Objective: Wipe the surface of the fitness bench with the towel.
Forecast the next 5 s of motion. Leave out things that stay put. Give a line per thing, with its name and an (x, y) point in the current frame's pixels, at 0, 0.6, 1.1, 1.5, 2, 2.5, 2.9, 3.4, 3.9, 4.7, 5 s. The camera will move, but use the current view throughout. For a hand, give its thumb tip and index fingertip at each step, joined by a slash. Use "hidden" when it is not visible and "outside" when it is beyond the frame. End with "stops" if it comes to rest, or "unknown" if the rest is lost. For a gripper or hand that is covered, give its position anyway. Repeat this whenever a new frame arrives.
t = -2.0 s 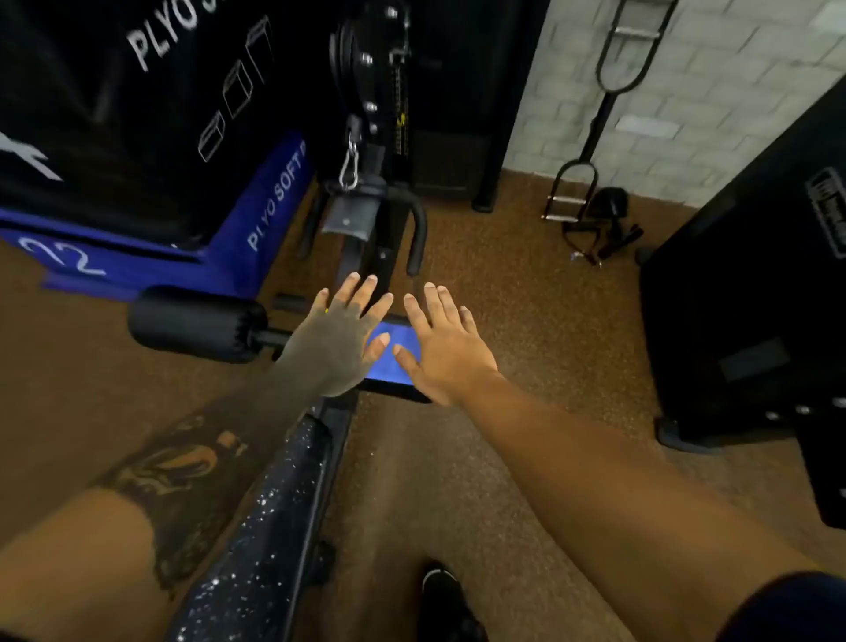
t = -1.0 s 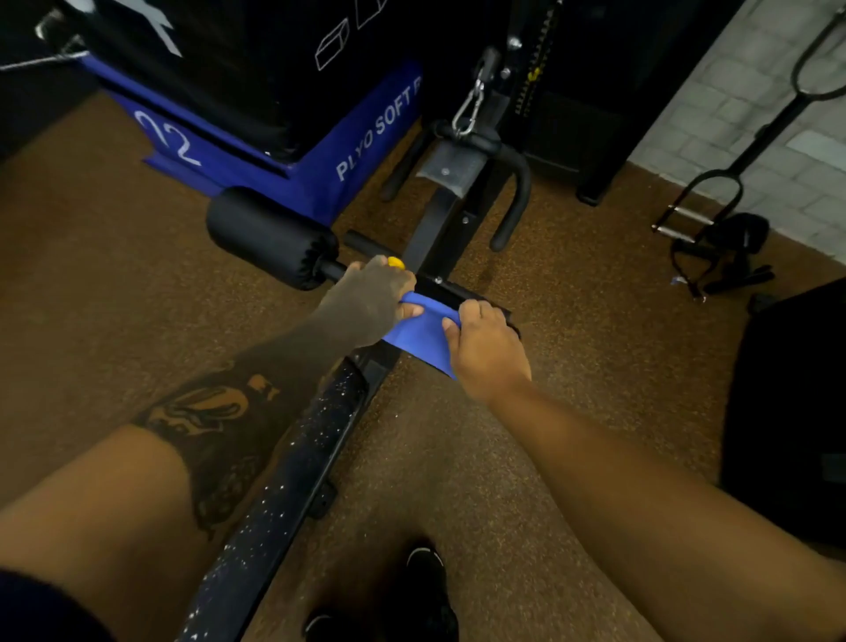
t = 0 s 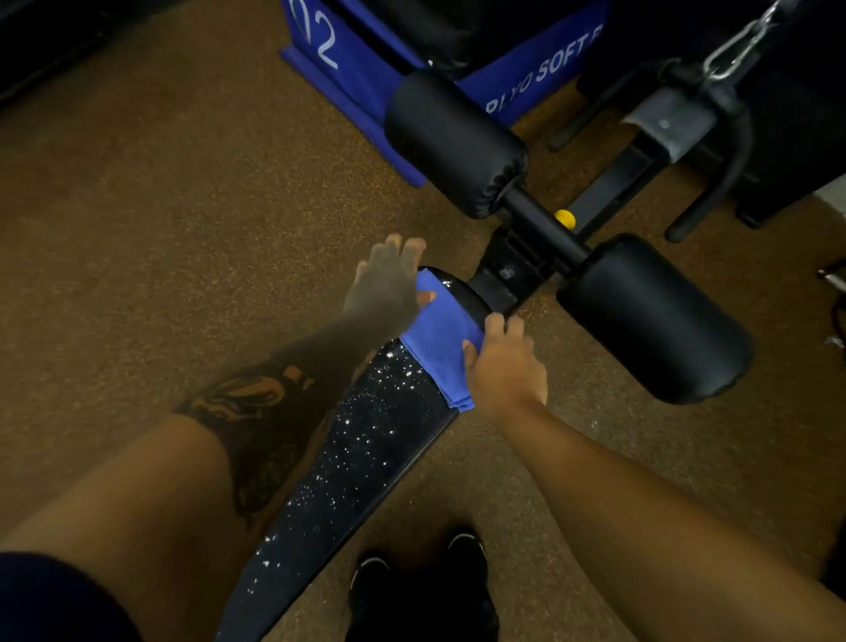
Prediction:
blue towel: (442, 338) (415, 324) (418, 317) (427, 318) (432, 302) (411, 299) (379, 304) (378, 336) (395, 366) (433, 349) (418, 357)
left hand: (428, 286)/(410, 244) (393, 346)/(354, 313) (463, 417)/(368, 342) (463, 420)/(360, 348) (462, 423)/(360, 347) (458, 427)/(359, 348) (450, 433)/(347, 357) (446, 437)/(351, 356) (444, 437)/(345, 358) (430, 466)/(338, 369) (430, 464)/(334, 372)
right hand: (469, 342)/(493, 323) (416, 338)/(409, 291) (423, 321)/(414, 280) (434, 324)/(432, 282) (436, 305)/(455, 264) (409, 312)/(425, 267) (373, 331)/(372, 284) (380, 337)/(363, 291) (395, 372)/(379, 323) (433, 357)/(433, 307) (419, 363)/(421, 312)

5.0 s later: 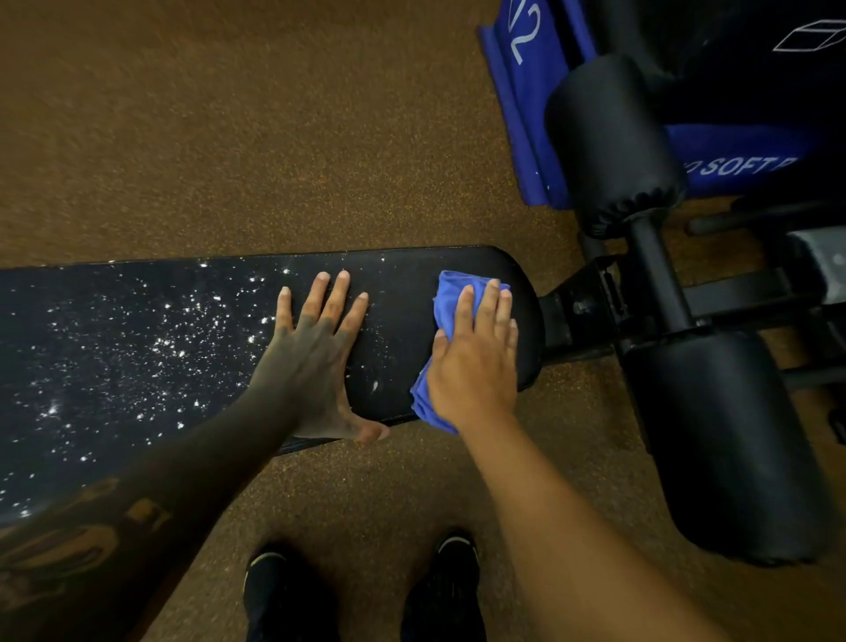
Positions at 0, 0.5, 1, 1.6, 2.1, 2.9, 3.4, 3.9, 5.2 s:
blue towel: (448, 324) (377, 322) (367, 308) (324, 288) (337, 310) (315, 352) (315, 364) (296, 352) (249, 279)
left hand: (393, 435)/(358, 291) (392, 430)/(330, 293) (376, 428)/(314, 293) (369, 427)/(284, 301) (325, 448)/(277, 305) (282, 470)/(260, 316) (263, 473)/(248, 315) (255, 470)/(228, 314) (246, 459)/(179, 315)
right hand: (443, 334)/(476, 288) (378, 334)/(390, 277) (365, 316)/(379, 261) (323, 299)/(336, 245) (317, 266)/(339, 215) (313, 375)/(338, 320) (299, 391)/(336, 340) (291, 373)/(319, 318) (248, 284)/(248, 233)

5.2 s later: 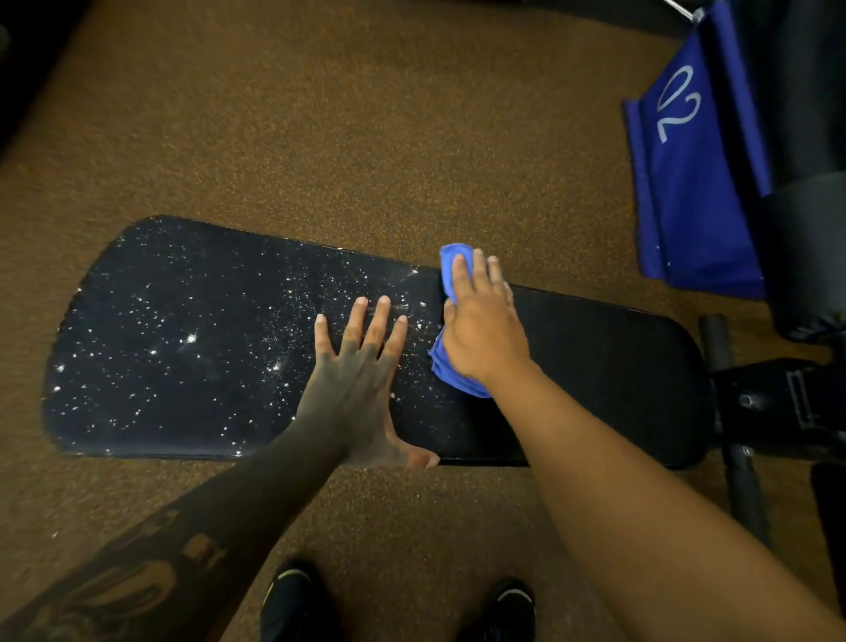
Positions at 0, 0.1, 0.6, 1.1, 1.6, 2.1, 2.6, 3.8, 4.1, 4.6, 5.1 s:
blue towel: (452, 294) (435, 296) (411, 284) (374, 304) (426, 318) (408, 362) (480, 401) (359, 368) (345, 363) (364, 350) (334, 332)
left hand: (444, 463)/(399, 312) (438, 462)/(392, 311) (401, 461)/(355, 308) (396, 461)/(353, 308) (394, 463)/(364, 311) (384, 472)/(368, 318) (357, 478)/(371, 323) (337, 470)/(326, 320) (327, 468)/(304, 316) (306, 469)/(271, 322) (303, 467)/(265, 320)
right hand: (452, 298)/(463, 253) (431, 303)/(442, 256) (415, 290)/(419, 242) (381, 314)/(378, 259) (434, 321)/(437, 271) (389, 420)/(411, 338) (475, 430)/(505, 381) (355, 402)/(360, 346) (342, 396)/(348, 338) (373, 357)/(375, 307) (347, 296)/(354, 245)

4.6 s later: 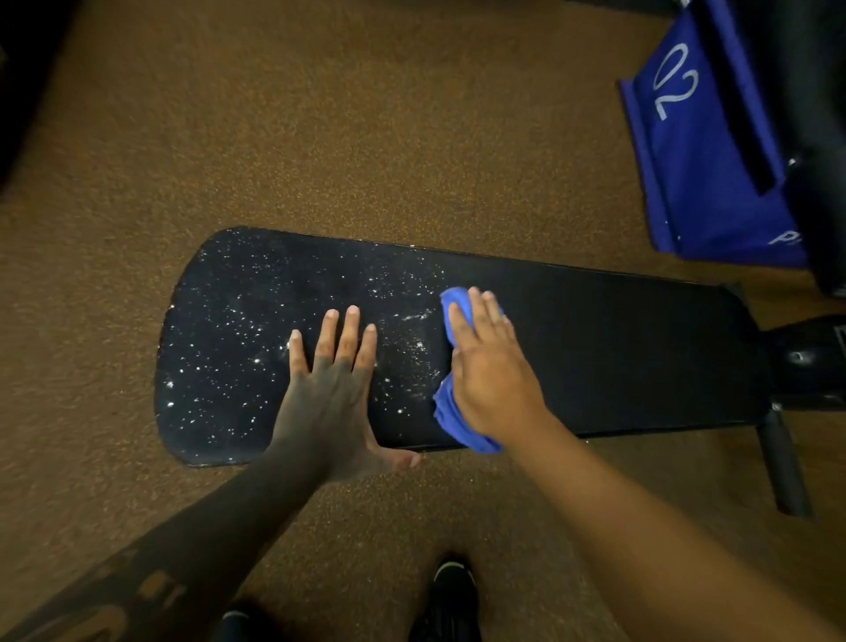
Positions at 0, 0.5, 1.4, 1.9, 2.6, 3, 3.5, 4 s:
blue towel: (453, 342) (418, 327) (367, 309) (392, 300) (381, 320) (379, 369) (361, 338) (332, 375)
left hand: (427, 457)/(365, 322) (425, 455)/(361, 320) (422, 451)/(336, 319) (422, 456)/(345, 320) (370, 468)/(326, 320) (359, 468)/(323, 317) (357, 465)/(319, 314) (350, 461)/(319, 316)
right hand: (464, 347)/(459, 299) (430, 291)/(431, 241) (370, 269)/(357, 230) (380, 261)/(397, 198) (394, 351)/(397, 290) (375, 353)/(368, 295) (382, 374)/(364, 296) (337, 411)/(340, 351)

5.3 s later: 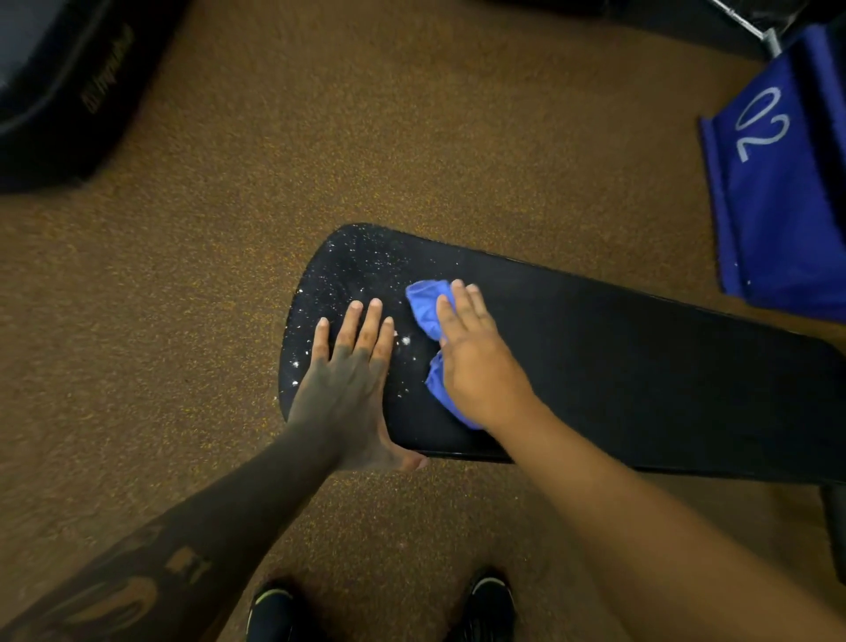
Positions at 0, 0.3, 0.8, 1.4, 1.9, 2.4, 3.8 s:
blue towel: (434, 324) (431, 283) (419, 256) (374, 250) (369, 245) (352, 229) (281, 295)
left hand: (434, 461)/(386, 312) (436, 460)/(386, 312) (437, 456)/(385, 312) (435, 454)/(382, 313) (377, 331)/(306, 272) (312, 311)/(295, 286) (257, 315)/(308, 306)
right hand: (452, 338)/(447, 289) (450, 302)/(452, 250) (423, 286)/(436, 229) (393, 264)/(381, 218) (363, 241)/(360, 195) (374, 256)/(361, 203) (325, 313)/(285, 288)

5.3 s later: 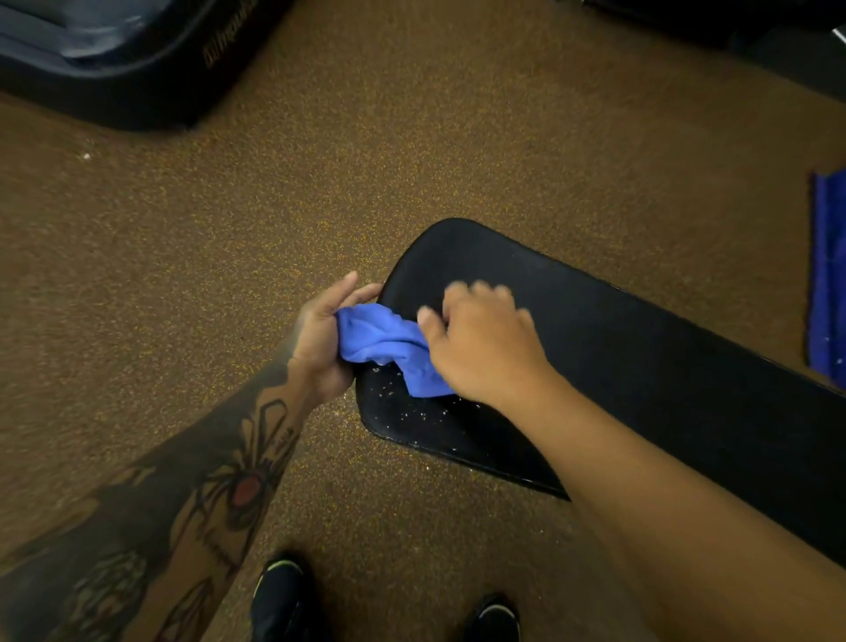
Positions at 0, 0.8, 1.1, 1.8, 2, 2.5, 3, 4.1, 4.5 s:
blue towel: (400, 347) (399, 329) (395, 328) (414, 419) (391, 371) (448, 342) (434, 359) (503, 411) (423, 413)
left hand: (356, 275)/(386, 293) (365, 283)/(393, 283) (364, 278)/(395, 279) (368, 285)/(407, 286) (374, 285)/(410, 288) (395, 290)/(390, 266) (394, 290)/(397, 270) (388, 289)/(402, 268) (386, 295)/(413, 281)
right hand: (422, 304)/(443, 307) (416, 354)/(406, 306) (436, 355)/(401, 307) (400, 456)/(357, 433) (434, 394)/(394, 368) (492, 369)/(466, 326) (459, 418)/(437, 360) (518, 453)/(518, 403) (397, 430)/(380, 400)

